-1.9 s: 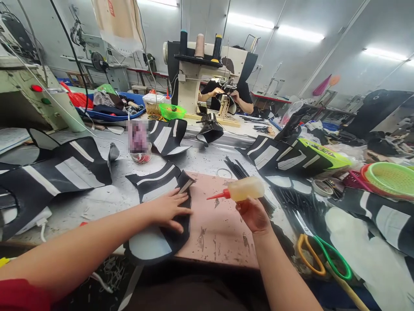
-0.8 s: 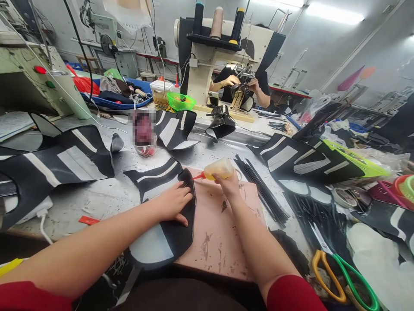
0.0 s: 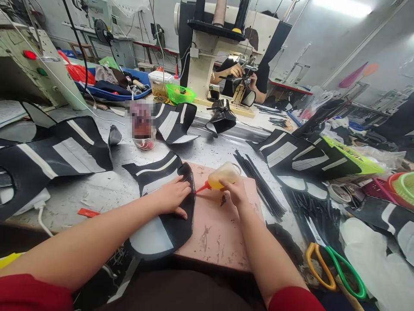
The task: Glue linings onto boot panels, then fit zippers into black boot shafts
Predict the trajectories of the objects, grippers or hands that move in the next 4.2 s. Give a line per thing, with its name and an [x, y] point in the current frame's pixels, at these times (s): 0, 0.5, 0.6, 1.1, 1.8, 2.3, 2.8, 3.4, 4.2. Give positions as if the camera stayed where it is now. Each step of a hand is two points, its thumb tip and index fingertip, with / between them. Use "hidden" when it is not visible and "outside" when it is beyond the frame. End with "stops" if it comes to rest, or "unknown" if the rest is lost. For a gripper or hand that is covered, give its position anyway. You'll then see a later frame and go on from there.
glue squeeze bottle with red nozzle: [222, 177] [224, 188] [223, 192] [224, 211] [227, 194] [291, 217] [327, 247] [270, 208] hidden
black boot panel with white strips: [162, 203] [162, 201] [162, 201] [163, 201] [163, 201] [163, 200] [192, 203] [188, 201] [186, 203]
left hand: [188, 219]/[188, 194] [182, 227]/[189, 195] [181, 229]/[190, 194] [182, 229]/[191, 194] [182, 228]/[191, 194] [182, 187]/[175, 184] [185, 207]/[192, 213] [211, 234]/[220, 196] [209, 237]/[221, 198]
right hand: [218, 178]/[222, 174] [221, 192]/[225, 183] [220, 196]/[224, 187] [222, 214]/[225, 202] [221, 201]/[231, 187] [291, 218]/[285, 206] [329, 253]/[316, 234] [262, 212]/[276, 206] unknown

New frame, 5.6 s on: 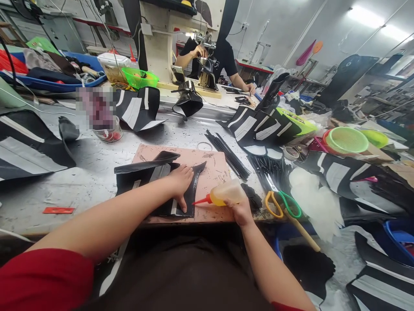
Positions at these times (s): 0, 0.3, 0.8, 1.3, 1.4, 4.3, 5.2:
glue squeeze bottle with red nozzle: [226, 194] [226, 197] [224, 199] [245, 170] [248, 168] [232, 181] [232, 181]
black boot panel with white strips: [162, 185] [162, 185] [162, 185] [161, 185] [161, 184] outside outside
black boot panel with white strips: hidden hidden hidden hidden hidden outside [174, 243]
left hand: [187, 209]/[193, 175] [185, 211]/[194, 175] [185, 212]/[194, 174] [184, 190]/[192, 177] [181, 182]/[189, 177] [272, 232]/[277, 226] unknown
right hand: [223, 201]/[228, 189] [223, 204]/[228, 190] [222, 205]/[228, 188] [239, 172]/[244, 163] [242, 168]/[241, 164] [402, 310]/[390, 297] [174, 202]/[176, 192]

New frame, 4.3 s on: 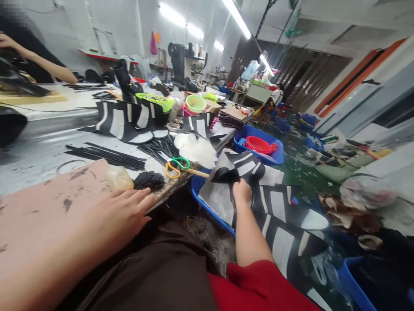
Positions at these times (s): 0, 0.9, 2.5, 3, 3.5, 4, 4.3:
black boot panel with white strips: [241, 168] outside outside outside outside outside outside
right hand: [238, 183]/[237, 181] outside unknown

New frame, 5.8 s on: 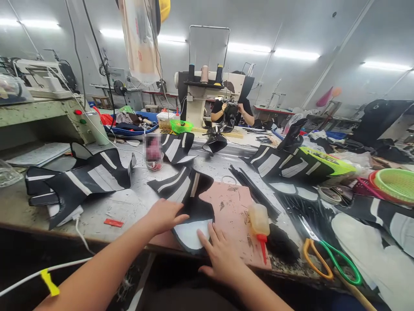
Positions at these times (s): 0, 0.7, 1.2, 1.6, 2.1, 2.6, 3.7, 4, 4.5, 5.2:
glue squeeze bottle with red nozzle: [259, 221] [259, 221] [257, 221] [281, 212] [248, 196] [209, 178] [205, 180] [208, 185] [212, 190] [216, 205]
black boot panel with white strips: [184, 203] [170, 204] [173, 210] [167, 210] [161, 208] [158, 211] stops
white toe lining piece: [192, 234] [177, 239] [179, 244] [162, 242] [166, 232] [166, 241] [165, 243] [166, 243] [166, 241] [167, 239]
left hand: [187, 216]/[184, 209] [197, 220]/[194, 201] [194, 218]/[196, 205] [185, 227]/[193, 214] [183, 227]/[189, 203] [181, 234]/[185, 202] stops
right hand: [200, 270]/[199, 230] [236, 213]/[238, 204] [251, 211]/[256, 217] [282, 206]/[277, 205] [246, 199]/[244, 193] [205, 180]/[212, 176] [202, 182]/[206, 179] [205, 185]/[208, 184] [208, 193]/[212, 190] [213, 208]/[215, 203]

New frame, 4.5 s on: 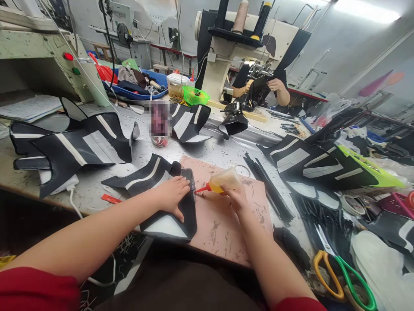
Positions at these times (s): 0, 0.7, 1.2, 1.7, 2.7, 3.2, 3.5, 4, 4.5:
glue squeeze bottle with red nozzle: [224, 181] [227, 200] [228, 209] [235, 220] [357, 275] [298, 220] [287, 218] [272, 214] hidden
black boot panel with white strips: [158, 194] [159, 194] [160, 193] [160, 194] [202, 198] [196, 188] stops
white toe lining piece: [166, 227] [167, 225] [167, 225] [167, 224] [174, 159] stops
left hand: [181, 223]/[188, 190] [183, 224]/[190, 190] [184, 222]/[191, 190] [184, 221]/[190, 191] [180, 189]/[184, 197] [219, 238]/[227, 199] [219, 239]/[228, 200] [219, 238]/[228, 200] [216, 241]/[228, 201]
right hand: [220, 185]/[223, 179] [224, 204]/[225, 196] [226, 213]/[228, 204] [233, 229]/[234, 211] [358, 276]/[340, 255] [291, 220]/[293, 210] unknown

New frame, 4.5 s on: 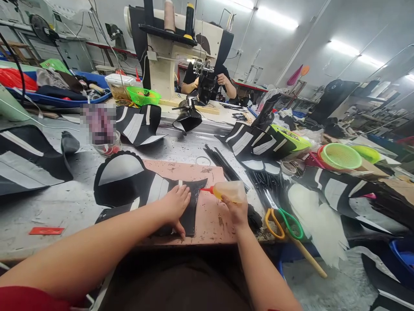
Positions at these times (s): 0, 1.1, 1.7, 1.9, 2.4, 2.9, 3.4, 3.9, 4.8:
glue squeeze bottle with red nozzle: hidden [229, 208] [231, 219] [231, 220] [231, 219] [267, 179] [213, 166] [241, 168] [241, 168]
black boot panel with white strips: [154, 194] [154, 193] [154, 192] [154, 191] [154, 191] [143, 189] [129, 194] [178, 173] hidden
white toe lining piece: [121, 168] [123, 168] [123, 168] [123, 167] [123, 167] [106, 169] [76, 179] [174, 248] hidden
left hand: [182, 238]/[192, 196] [184, 237]/[192, 196] [184, 235]/[192, 196] [184, 235]/[193, 196] [184, 235]/[193, 196] [179, 205]/[181, 188] [141, 224]/[143, 220] [156, 146]/[157, 160] [321, 179]/[300, 179]

